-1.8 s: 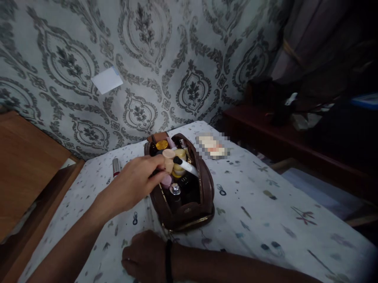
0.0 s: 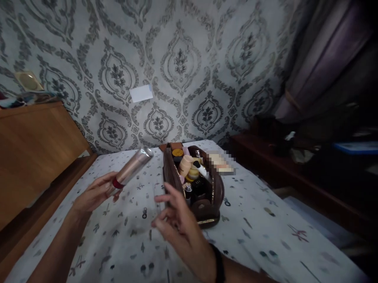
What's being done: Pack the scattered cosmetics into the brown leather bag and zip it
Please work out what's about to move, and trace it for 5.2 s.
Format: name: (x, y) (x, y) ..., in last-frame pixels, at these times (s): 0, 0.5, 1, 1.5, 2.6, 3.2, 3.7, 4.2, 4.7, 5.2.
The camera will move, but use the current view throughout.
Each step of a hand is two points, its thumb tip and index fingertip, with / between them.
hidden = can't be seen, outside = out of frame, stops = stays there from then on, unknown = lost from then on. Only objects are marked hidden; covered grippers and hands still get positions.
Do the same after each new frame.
silver bottle with red band: (130, 171) (216, 217) (210, 195) (205, 179) (195, 175) (195, 173) (195, 178) stops
beige cosmetic bottle: (185, 165) (185, 165) (184, 166) (181, 164) (180, 162) (180, 160) (178, 160) (178, 159) (180, 159) (182, 159)
left hand: (112, 184)/(122, 176) (177, 190)/(188, 190) (182, 163)/(190, 159) (177, 163)/(184, 159) (183, 161)/(188, 154) (184, 163)/(189, 153) (185, 162)/(186, 151) (185, 162)/(188, 153) (186, 156)/(188, 155) (188, 155)/(188, 154)
right hand: (158, 222)/(164, 186) (255, 246)/(251, 218) unknown

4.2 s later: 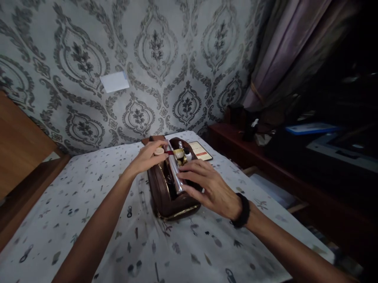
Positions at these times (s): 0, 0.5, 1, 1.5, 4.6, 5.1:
silver bottle with red band: (174, 169) (176, 169) (176, 169) (175, 172) (177, 179) (177, 179)
left hand: (166, 154)/(169, 145) (167, 148)/(169, 146) (169, 147)/(170, 146) (158, 137)/(166, 139) unknown
right hand: (181, 185)/(176, 178) (181, 190)/(177, 185) (182, 191)/(178, 186) (186, 189)/(181, 179) (174, 138)/(170, 136) (162, 133)/(163, 138)

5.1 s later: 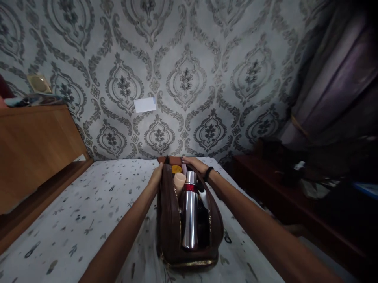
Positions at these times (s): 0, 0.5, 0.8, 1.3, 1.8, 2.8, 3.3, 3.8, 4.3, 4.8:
brown leather bag: (188, 219) (188, 220) (188, 219) (188, 218) (188, 218) (190, 221) (194, 225) (193, 223) (191, 220) (192, 223)
left hand: (164, 161)/(169, 166) (167, 149)/(172, 152) (169, 149)/(173, 151) (172, 153)/(171, 148) (175, 151)/(174, 146) (178, 164)/(181, 162) (175, 181)/(178, 172) (198, 242)/(184, 200) (192, 243)/(189, 214) (188, 237)/(188, 211)
right hand: (180, 156)/(179, 162) (182, 148)/(180, 149) (182, 149)/(183, 147) (180, 147)/(181, 143) (182, 150)/(184, 146) (184, 169)/(185, 166) (190, 184)/(189, 172) (191, 185)/(187, 173) (189, 179)/(180, 170) (188, 185)/(182, 171)

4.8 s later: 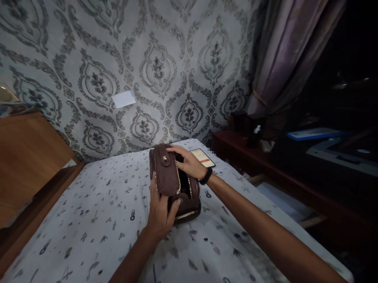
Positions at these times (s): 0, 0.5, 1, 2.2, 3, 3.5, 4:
left hand: (175, 197)/(172, 178) (175, 195)/(174, 178) (177, 196)/(169, 176) (177, 195)/(168, 176) (172, 190)/(173, 176) (171, 194)/(180, 185) (174, 202)/(181, 193)
right hand: (170, 160)/(164, 150) (176, 162)/(170, 157) (177, 166)/(171, 159) (185, 182)/(182, 170) (187, 195)/(182, 192) (184, 194)/(184, 193) (185, 193)/(187, 195)

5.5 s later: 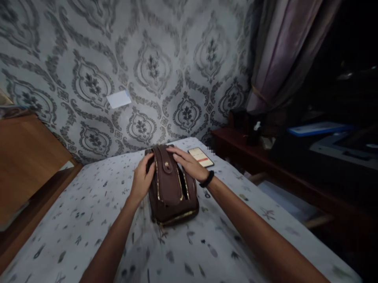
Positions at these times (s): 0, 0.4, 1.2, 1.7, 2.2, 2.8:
left hand: (153, 163)/(155, 155) (158, 177)/(160, 171) (157, 176)/(177, 160) (164, 162)/(162, 151) stops
right hand: (172, 156)/(165, 150) (177, 158)/(170, 154) (183, 163)/(176, 154) (178, 170)/(168, 162) (167, 170)/(166, 161) (167, 164)/(163, 162)

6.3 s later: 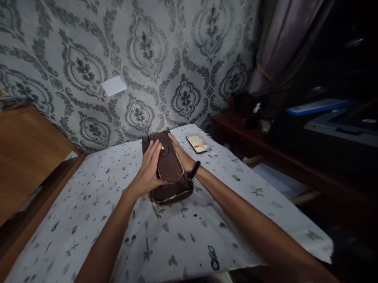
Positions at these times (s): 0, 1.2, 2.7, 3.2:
left hand: (175, 182)/(162, 142) (164, 179)/(172, 166) (154, 163)/(149, 146) (156, 154)/(154, 141)

